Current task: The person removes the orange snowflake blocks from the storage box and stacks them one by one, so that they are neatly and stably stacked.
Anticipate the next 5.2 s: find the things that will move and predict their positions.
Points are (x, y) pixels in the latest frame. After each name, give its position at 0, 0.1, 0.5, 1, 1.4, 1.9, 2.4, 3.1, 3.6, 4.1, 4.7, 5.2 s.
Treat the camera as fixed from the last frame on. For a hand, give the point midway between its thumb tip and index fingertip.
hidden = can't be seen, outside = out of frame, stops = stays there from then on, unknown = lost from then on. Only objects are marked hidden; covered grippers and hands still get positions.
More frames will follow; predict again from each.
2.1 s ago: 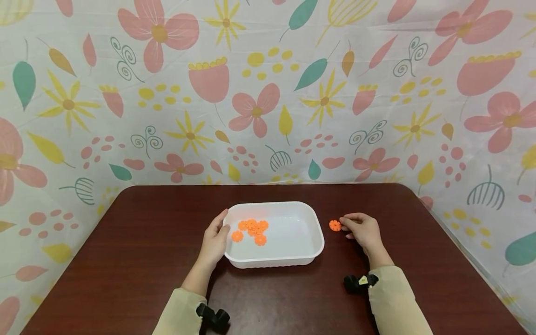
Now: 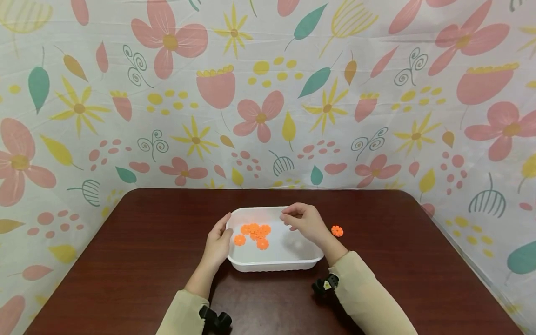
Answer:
orange snowflake block: (263, 244) (263, 244) (263, 244) (263, 244) (263, 244) (262, 243) (263, 244) (264, 240) (265, 232) (271, 226) (281, 217) (294, 210)
right hand: (289, 215) (287, 216) (274, 220) (272, 233) (272, 241) (272, 245) (274, 244) (277, 236) (276, 230) (281, 223) (293, 216) (307, 209)

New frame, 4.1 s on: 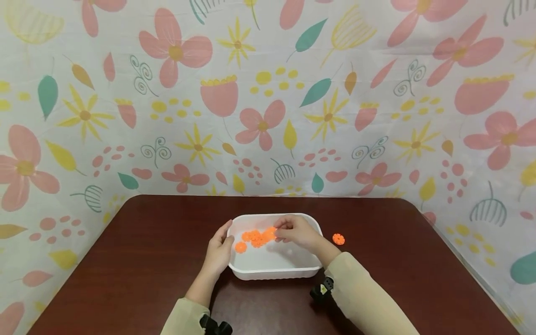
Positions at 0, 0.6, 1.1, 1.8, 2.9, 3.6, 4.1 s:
orange snowflake block: (272, 233) (283, 224) (295, 217) (314, 216) (338, 225) (341, 231) (340, 234)
right hand: (282, 230) (294, 223) (308, 215) (327, 215) (350, 225) (353, 230) (353, 233)

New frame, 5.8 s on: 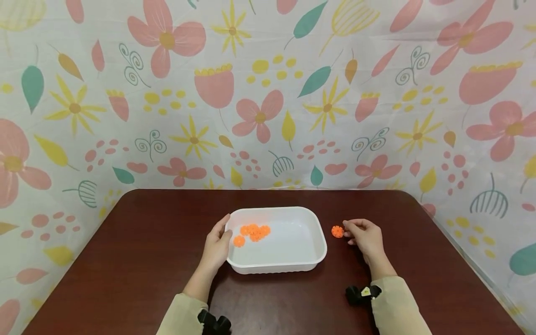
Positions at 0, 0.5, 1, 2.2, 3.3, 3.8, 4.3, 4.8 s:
right hand: (354, 222) (342, 214) (328, 208) (280, 211) (269, 231) (266, 233) (268, 237) (270, 237)

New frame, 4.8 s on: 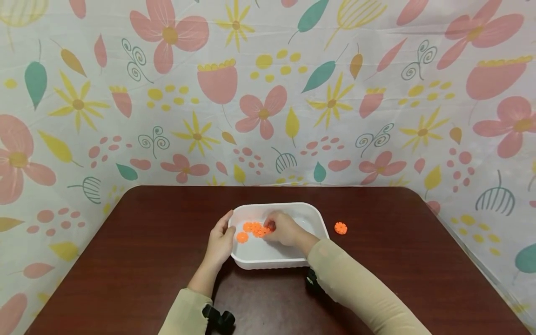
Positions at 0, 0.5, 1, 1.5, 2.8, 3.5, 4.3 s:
orange snowflake block: (267, 230) (266, 232) (271, 224) (280, 219) (315, 208) (336, 211) (343, 222)
right hand: (273, 234) (276, 229) (281, 222) (289, 217) (326, 205) (348, 209) (356, 218)

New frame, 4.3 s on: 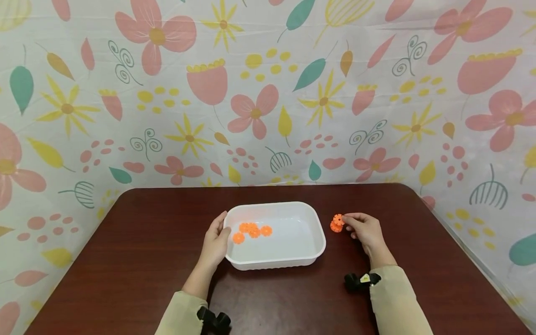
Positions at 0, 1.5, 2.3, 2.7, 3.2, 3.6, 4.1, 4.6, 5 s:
right hand: (351, 216) (352, 220) (344, 209) (336, 206) (322, 202) (301, 207) (285, 211) (276, 215) (276, 222)

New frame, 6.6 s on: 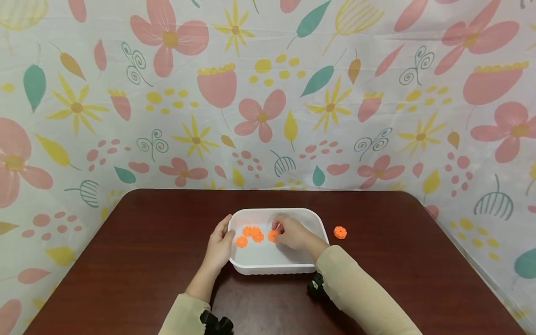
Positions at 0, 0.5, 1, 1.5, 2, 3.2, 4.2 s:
orange snowflake block: (273, 235) (276, 226) (283, 224) (289, 220) (297, 216) (324, 213) (340, 216)
right hand: (283, 234) (286, 224) (291, 222) (299, 219) (308, 214) (335, 211) (352, 215)

